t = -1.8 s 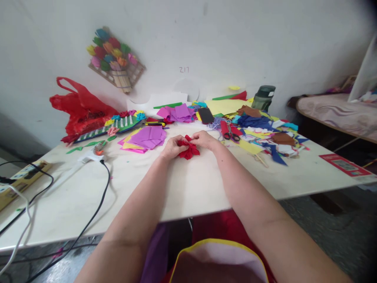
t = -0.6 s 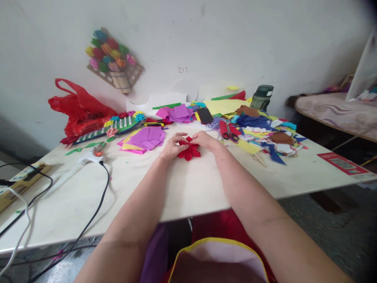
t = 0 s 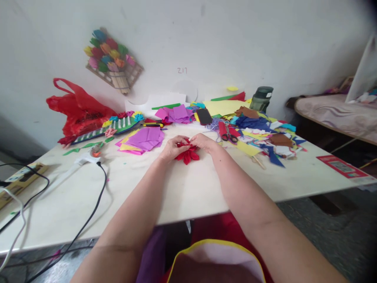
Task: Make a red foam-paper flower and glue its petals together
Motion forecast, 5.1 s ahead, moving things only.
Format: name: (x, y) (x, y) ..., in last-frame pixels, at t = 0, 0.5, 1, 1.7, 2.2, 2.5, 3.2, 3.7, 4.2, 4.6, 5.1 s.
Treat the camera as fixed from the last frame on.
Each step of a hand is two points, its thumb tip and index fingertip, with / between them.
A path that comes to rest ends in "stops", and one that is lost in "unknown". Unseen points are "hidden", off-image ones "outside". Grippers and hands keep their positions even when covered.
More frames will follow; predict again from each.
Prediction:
left hand: (191, 147)/(186, 147) (189, 145)/(185, 146) (190, 144)/(186, 146) (188, 143)/(185, 145) (188, 144)/(184, 148) (188, 143)/(184, 147) (184, 150)/(183, 144) (184, 148)/(185, 146) (182, 148)/(186, 146) (184, 149)/(187, 147) (187, 147)/(184, 144)
right hand: (191, 147)/(191, 146) (190, 149)/(190, 147) (188, 150)/(187, 148) (187, 147)/(188, 144) (188, 146)/(189, 145) (189, 145)/(190, 144) (185, 143)/(189, 144) (185, 143)/(188, 145) (185, 143)/(188, 144) (183, 144)/(188, 143) (186, 142)/(189, 144)

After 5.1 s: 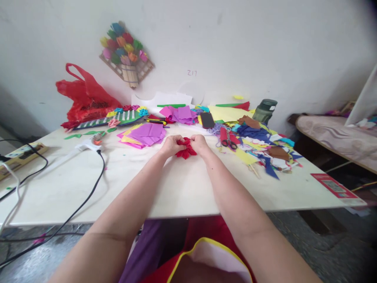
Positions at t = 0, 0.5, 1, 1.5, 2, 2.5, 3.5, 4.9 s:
red foam-paper flower: (186, 148) (186, 147) (184, 145) (183, 146) (184, 146) (184, 147) (184, 147) (182, 137)
left hand: (187, 147)/(184, 144) (189, 147)/(183, 144) (186, 143)/(181, 142) (186, 144)/(181, 142) (187, 144)/(181, 142) (183, 143)/(183, 143) (186, 145)/(185, 143) (172, 133)/(176, 133)
right hand: (187, 143)/(189, 145) (188, 139)/(187, 139) (191, 137)/(186, 135) (186, 140)/(186, 141) (188, 139)/(187, 139) (186, 139)/(186, 139) (188, 137)/(189, 139) (195, 130)/(194, 136)

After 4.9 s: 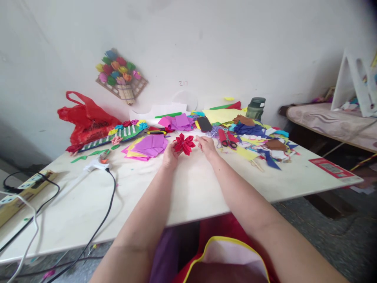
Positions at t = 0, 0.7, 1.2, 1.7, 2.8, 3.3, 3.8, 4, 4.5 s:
red foam-paper flower: (184, 144) (179, 145) (185, 151) (187, 151) (188, 149) (190, 150) (188, 149) stops
thin wooden stick: (257, 164) (257, 164) (257, 164) (257, 164) hidden hidden (220, 116) (204, 125) (206, 129)
left hand: (174, 142)/(178, 141) (173, 138)/(177, 140) (184, 142)/(183, 147) (185, 142)/(184, 146) (184, 141)/(186, 144) (185, 141)/(188, 145) (184, 140)/(187, 144) (182, 139)/(184, 144) (190, 147)/(187, 144)
right hand: (196, 135)/(195, 142) (215, 138)/(216, 135) (202, 147)/(199, 144) (214, 140)/(214, 136) (231, 145)/(235, 143) (237, 141)/(239, 139) (218, 117)/(215, 116) (207, 133)/(203, 132) (212, 141)/(209, 141)

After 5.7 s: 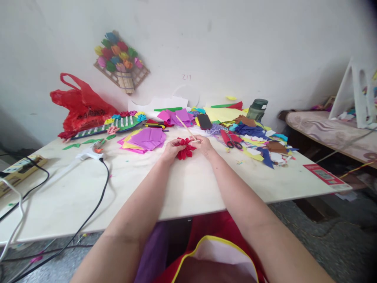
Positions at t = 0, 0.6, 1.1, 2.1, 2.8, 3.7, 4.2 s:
thin wooden stick: (186, 128) (183, 130) (183, 132) (181, 137) (174, 147) (183, 129) (184, 129)
right hand: (190, 143)/(189, 141) (188, 144)/(188, 144) (187, 144)/(188, 145) (187, 147)/(185, 147) (187, 145)/(183, 146) (190, 136)/(188, 140) (187, 140)/(187, 140)

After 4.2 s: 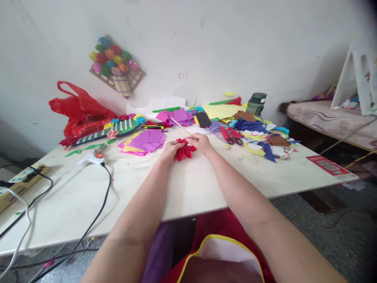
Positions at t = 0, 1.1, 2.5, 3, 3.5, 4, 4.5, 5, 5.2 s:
thin wooden stick: (183, 128) (187, 130) (191, 139) (191, 140) stops
right hand: (186, 140)/(186, 140) (190, 133)/(188, 137) (189, 139)/(186, 140) (188, 140)/(188, 142) (187, 141)/(184, 141) (187, 142)/(184, 142) stops

